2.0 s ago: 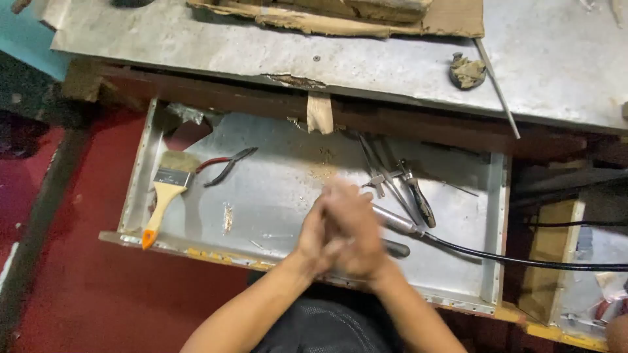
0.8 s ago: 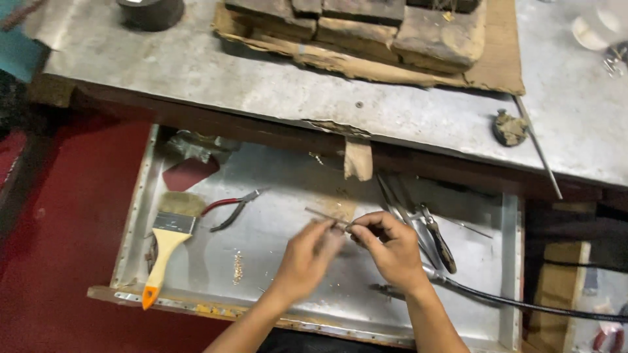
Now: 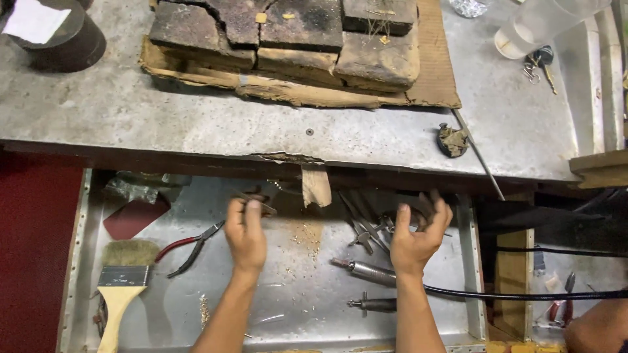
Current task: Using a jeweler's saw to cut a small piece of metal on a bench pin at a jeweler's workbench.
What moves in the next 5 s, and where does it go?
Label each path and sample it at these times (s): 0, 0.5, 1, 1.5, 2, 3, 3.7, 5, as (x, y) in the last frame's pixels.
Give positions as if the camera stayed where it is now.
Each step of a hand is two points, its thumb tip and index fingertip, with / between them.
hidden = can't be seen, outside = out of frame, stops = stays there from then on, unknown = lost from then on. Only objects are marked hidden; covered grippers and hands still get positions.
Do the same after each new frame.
jeweler's saw: (373, 222) (373, 222) (373, 222) (373, 222) (373, 222) (373, 222) (391, 246) (401, 252)
small flat metal strip: (257, 204) (187, 194) (180, 185) hidden hidden hidden (250, 214) (251, 210)
left hand: (258, 203)/(265, 203) (193, 198)/(195, 198) (189, 192)/(192, 191) (124, 163)/(146, 156) (129, 143)/(150, 157) (214, 194)/(210, 204) (246, 199)/(252, 216) (250, 204)/(259, 207)
right hand: (405, 207)/(433, 193) (419, 201)/(468, 190) (417, 195)/(452, 183) (474, 174)/(489, 185) (474, 171)/(488, 185) (399, 235)/(412, 214) (419, 247)/(423, 234) (446, 261)/(448, 261)

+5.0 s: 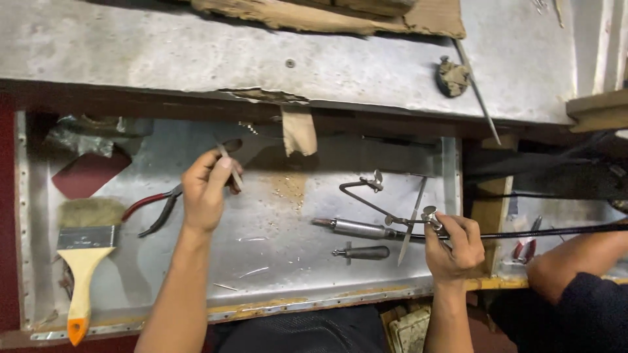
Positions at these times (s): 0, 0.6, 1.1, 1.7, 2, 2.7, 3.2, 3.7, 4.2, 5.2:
jeweler's saw: (392, 206) (457, 229) (355, 251) (428, 196) (407, 196) (418, 156) (368, 178) (505, 100) (492, 103) (314, 180)
small flat metal strip: (230, 167) (236, 168) (227, 166) (281, 223) (292, 222) (312, 205) (284, 162) (281, 175) (285, 169) (293, 163)
left hand: (228, 159)/(238, 163) (237, 160)/(244, 163) (226, 159)/(235, 169) (287, 224)/(289, 212) (300, 226)/(299, 211) (310, 212)/(305, 187) (282, 173)/(278, 167) (281, 184)/(280, 180) (282, 178)/(281, 174) (293, 168)/(299, 174)
right hand: (435, 212)/(437, 213) (410, 224)/(409, 236) (376, 259)/(388, 264) (348, 236)/(344, 243) (326, 247)/(323, 252) (337, 205)/(335, 216) (342, 191)/(330, 188) (445, 148)/(418, 148) (437, 151)/(412, 153) (307, 187)/(308, 191)

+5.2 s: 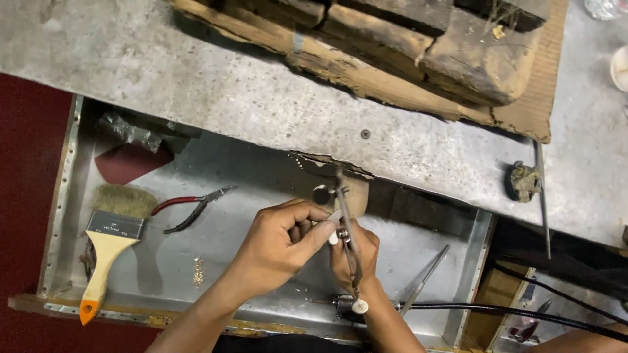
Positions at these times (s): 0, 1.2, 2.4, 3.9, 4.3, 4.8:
jeweler's saw: (345, 230) (359, 228) (350, 226) (342, 232) (351, 226) (355, 232)
right hand: (337, 236)/(333, 233) (337, 228)/(340, 231) (339, 226)/(353, 249) (341, 224)/(337, 228) (338, 224)/(353, 246) (339, 224)/(351, 244)

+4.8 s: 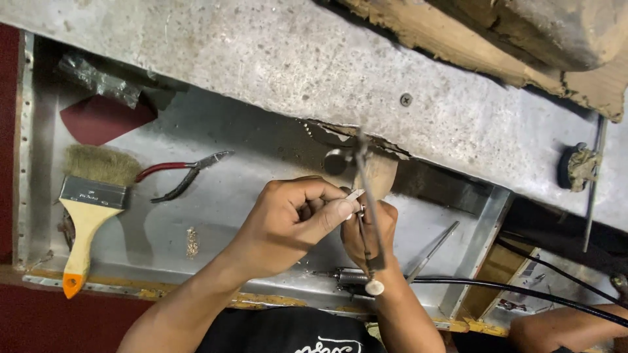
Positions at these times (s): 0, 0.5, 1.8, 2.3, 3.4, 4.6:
jeweler's saw: (366, 211) (362, 224) (379, 216) (377, 220) (378, 222) (377, 231)
left hand: (351, 204)/(350, 219) (331, 196)/(336, 206) (332, 210)/(344, 195) stops
right hand: (350, 203)/(361, 223) (350, 225)/(352, 238) (340, 209)/(344, 213) (348, 211)/(351, 215) (355, 210)/(355, 220) (345, 215)/(350, 232)

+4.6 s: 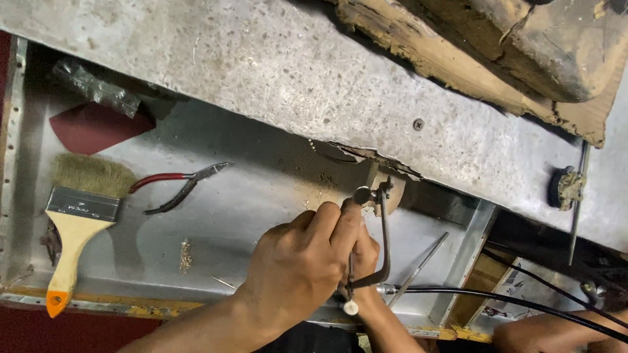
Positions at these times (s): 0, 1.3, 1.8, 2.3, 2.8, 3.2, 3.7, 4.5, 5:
left hand: (340, 223)/(351, 211) (338, 223)/(349, 219) (328, 223)/(352, 212) (336, 226)/(354, 207) (337, 208)/(336, 231) (335, 212)/(342, 226) (334, 215)/(346, 221) stops
right hand: (342, 224)/(347, 242) (354, 234)/(347, 237) (355, 226)/(350, 227) (351, 211)/(339, 220) (354, 224)/(350, 243) (347, 230)/(346, 231) (349, 221)/(354, 237) (353, 224)/(360, 245) (354, 222)/(348, 236)

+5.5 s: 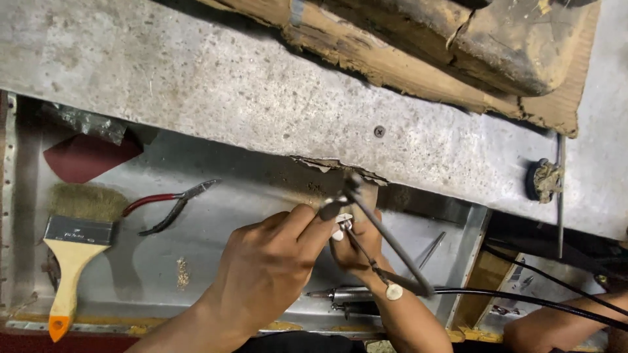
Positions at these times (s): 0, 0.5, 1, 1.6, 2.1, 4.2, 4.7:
jeweler's saw: (375, 240) (366, 249) (357, 239) (361, 245) (360, 241) (358, 230) (360, 235)
right hand: (337, 219)/(337, 224) (334, 218)/(342, 223) (335, 226)/(346, 241) (341, 234)/(340, 247) (341, 227)/(355, 248) (341, 224)/(347, 235) (339, 230)/(355, 248)

